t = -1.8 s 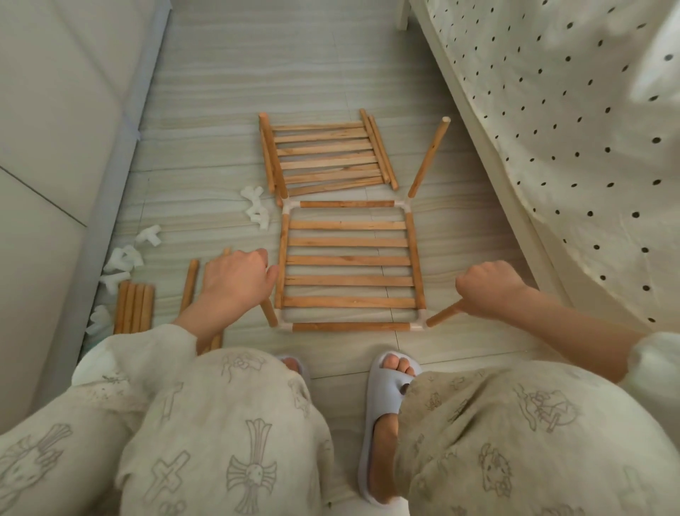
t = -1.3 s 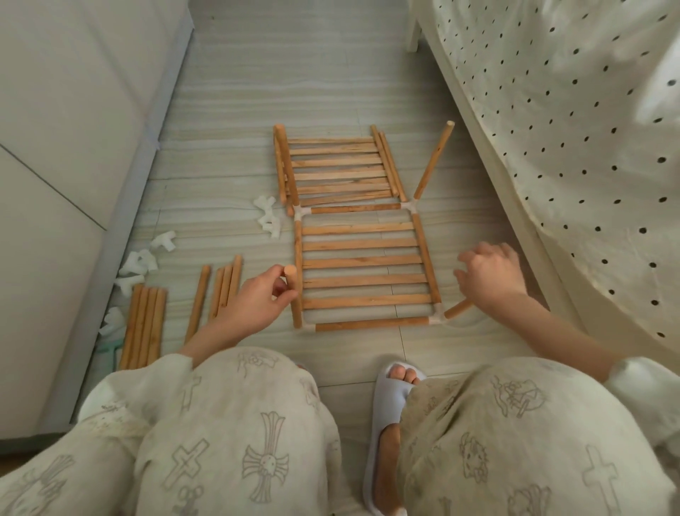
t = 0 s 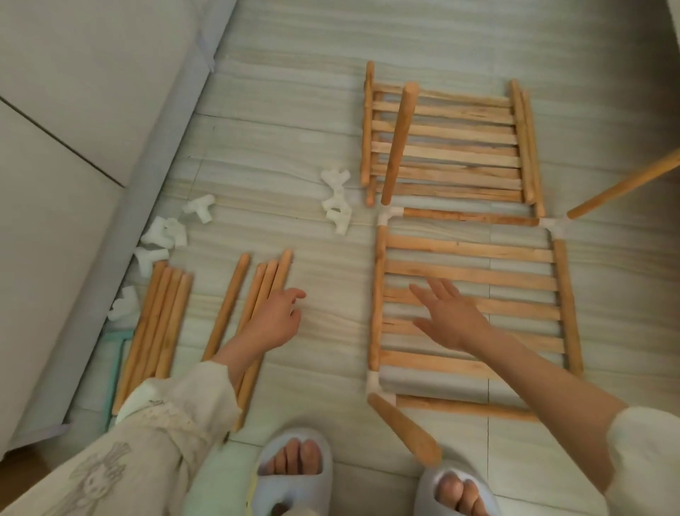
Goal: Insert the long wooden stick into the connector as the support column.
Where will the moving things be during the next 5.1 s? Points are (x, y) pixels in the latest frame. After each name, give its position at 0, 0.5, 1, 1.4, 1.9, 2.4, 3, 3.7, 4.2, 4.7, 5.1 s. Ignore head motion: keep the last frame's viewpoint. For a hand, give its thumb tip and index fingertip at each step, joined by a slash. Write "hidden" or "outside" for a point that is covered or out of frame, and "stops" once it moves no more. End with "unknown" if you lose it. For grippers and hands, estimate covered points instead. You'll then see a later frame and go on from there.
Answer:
white plastic corner connector: (340, 219) (340, 212) (340, 158) (372, 86) (396, 106) (407, 104) (409, 102) (409, 95) stops
slatted wooden shelf panel: (446, 136) (446, 136) (446, 136) (446, 136) (446, 136) (446, 136) (446, 136) (446, 136) (446, 136) (450, 131) (468, 89)
left hand: (298, 308)/(303, 293) (336, 233)/(353, 207) (320, 150)/(323, 149) (343, 83)/(355, 68) (385, 99)/(391, 91) (398, 63)/(377, 96) (398, 80)/(410, 79) (328, 240)/(327, 219) (331, 286)/(331, 230) (329, 282)/(331, 229) (333, 237)/(329, 212)
right hand: (414, 316)/(410, 279) (407, 322)/(403, 285) (401, 260)/(408, 234) (379, 141)/(380, 144) (381, 135)/(379, 144) (381, 139)/(386, 156) (381, 135)/(379, 151) (400, 211)/(403, 189) (405, 191)/(405, 165) (430, 158)/(421, 146) (452, 96)/(428, 73)

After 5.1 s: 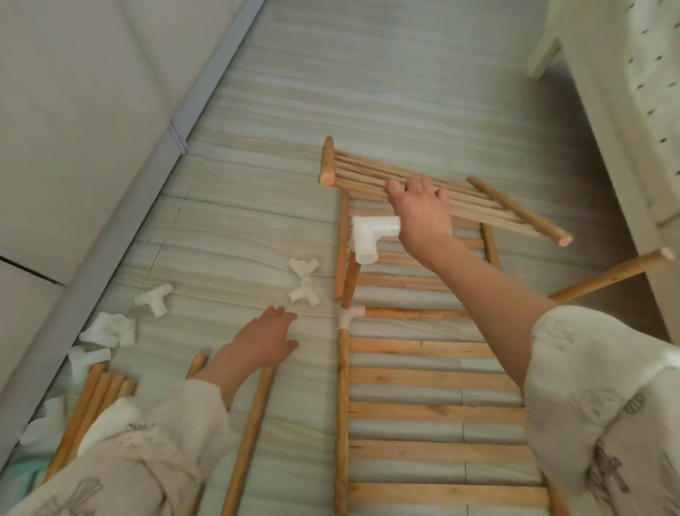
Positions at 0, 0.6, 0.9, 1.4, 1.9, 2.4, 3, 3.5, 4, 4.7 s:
slatted wooden shelf panel: (430, 194) hidden hidden outside (600, 477) (625, 462) (664, 450) outside (650, 320) (608, 272)

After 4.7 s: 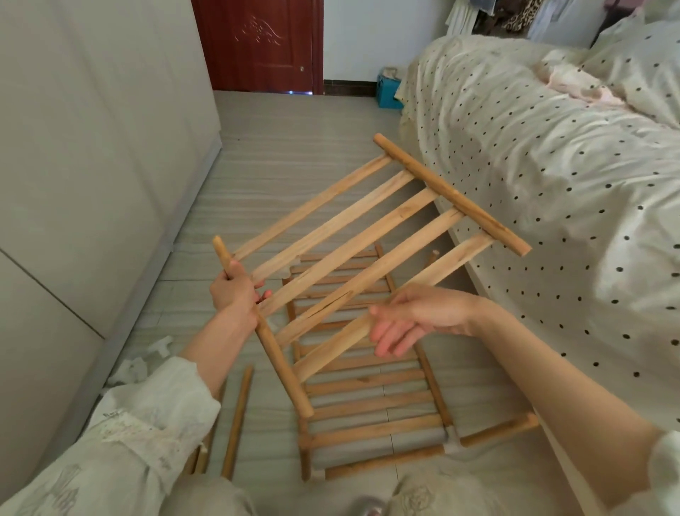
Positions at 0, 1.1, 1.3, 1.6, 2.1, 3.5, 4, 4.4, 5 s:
white plastic corner connector: (284, 261) (284, 261) (284, 261) (290, 254) (288, 257) (294, 256) (289, 258) (285, 245) (289, 243)
slatted wooden shelf panel: (356, 253) (400, 332) (401, 329) (390, 325) (383, 322) (389, 326) (388, 323) (376, 317) (373, 311)
left hand: (232, 258)/(245, 264) (276, 286)/(285, 300) (269, 267)/(269, 267) (281, 256)/(294, 252) (276, 261)/(293, 256) (309, 262)/(292, 252) (295, 259)/(282, 248) (222, 335)/(227, 330) (267, 335)/(272, 315)
right hand: (365, 310)/(367, 336) (318, 317)/(313, 301) (323, 316)/(319, 302) (318, 312)/(313, 297) (316, 310)/(310, 295) (317, 304)/(315, 289) (317, 304)/(315, 289) (311, 291)/(313, 276) (316, 290)/(317, 276)

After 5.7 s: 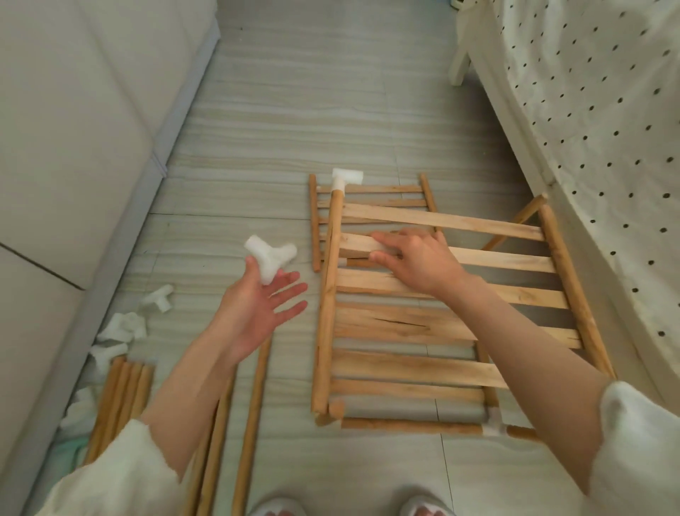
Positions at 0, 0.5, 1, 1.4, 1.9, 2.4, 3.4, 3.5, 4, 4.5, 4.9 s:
white plastic corner connector: (345, 178) (349, 190) (358, 189) (356, 190) (355, 195) (357, 195) (361, 196) stops
slatted wooden shelf panel: (452, 289) (460, 308) (474, 301) (481, 296) (482, 294) (482, 292) (491, 292) stops
white plastic corner connector: (270, 257) (321, 289) (285, 305) (315, 437) (310, 495) (324, 454) (344, 469) (339, 472) (325, 487) (334, 477) (346, 470)
left hand: (253, 255)/(288, 273) (300, 279)/(339, 299) (267, 297)/(291, 299) (309, 396)/(307, 385) (321, 441)/(290, 423) (342, 436)/(321, 384) (353, 430)/(317, 393) (352, 432)/(318, 385) (320, 422)/(306, 422) (324, 423)/(316, 435) (343, 418)/(316, 432)
right hand: (370, 250)/(370, 227) (383, 300)/(380, 276) (405, 371)/(391, 345) (401, 356)/(384, 329) (402, 352)/(381, 318) (405, 349)/(387, 323) (407, 344)/(387, 310) (407, 344)/(386, 310) (410, 347)/(389, 311) stops

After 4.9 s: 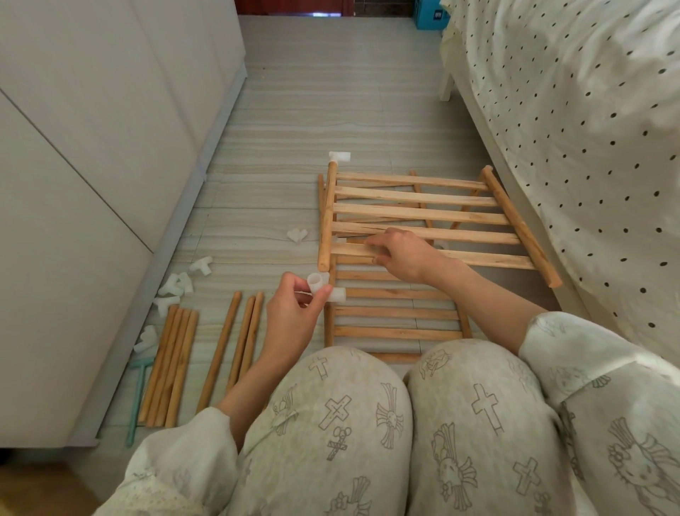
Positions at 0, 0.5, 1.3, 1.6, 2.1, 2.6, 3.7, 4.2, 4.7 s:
slatted wooden shelf panel: (425, 216) (425, 217) (425, 218) (422, 220) (415, 225) (416, 226) (417, 234) (418, 232) (421, 230)
white plastic corner connector: (324, 287) (329, 283) (320, 292) (318, 303) (318, 303) (320, 306) (323, 300) (334, 306) (336, 319)
left hand: (328, 284)/(311, 290) (329, 281)/(319, 284) (327, 292)/(315, 287) (321, 305)/(313, 305) (323, 308)/(314, 308) (327, 305)/(317, 278) (334, 321)/(340, 255) (333, 256)/(319, 240) (323, 249)/(329, 281)
right hand: (375, 254)/(364, 237) (375, 256)/(364, 238) (376, 259)/(367, 242) (372, 264)/(362, 245) (366, 271)/(355, 254) (370, 274)/(358, 256) (371, 285)/(358, 265) (370, 284)/(359, 271) (372, 286)/(361, 274)

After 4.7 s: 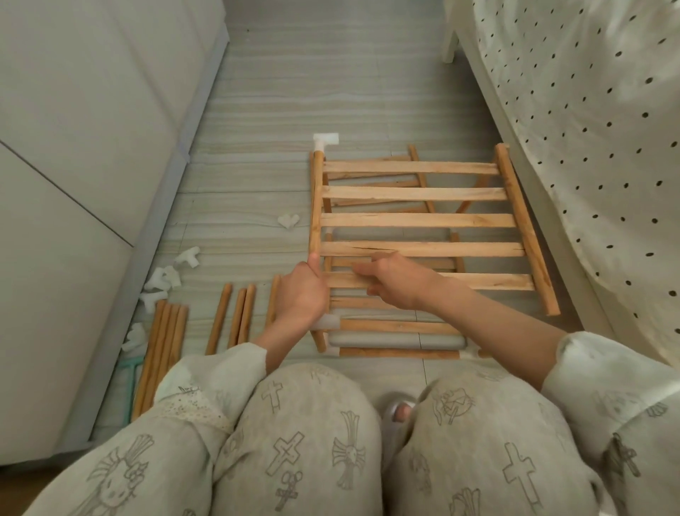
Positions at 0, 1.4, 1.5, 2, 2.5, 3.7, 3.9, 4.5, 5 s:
white plastic corner connector: (324, 140) (327, 148) (327, 150) (322, 142) (309, 162) (317, 150) (320, 150) (358, 128) (334, 154)
slatted wooden shelf panel: (420, 221) (400, 234) (398, 235) (392, 235) (348, 249) (355, 239) (357, 240) (370, 256) (366, 257)
left hand: (311, 246)/(320, 279) (335, 149)/(322, 150) (334, 152)/(320, 151) (324, 145)/(313, 141) (301, 142)/(308, 141) (335, 169)/(338, 174) (337, 170)/(341, 173) (348, 187)/(347, 197) (345, 184)/(341, 195)
right hand: (366, 285)/(354, 270) (327, 176)/(320, 179) (319, 176)/(320, 182) (311, 179)/(315, 179) (316, 137)/(314, 158) (314, 133)/(314, 142) (316, 134)/(316, 142) (335, 105)/(343, 114) (330, 146)/(325, 131)

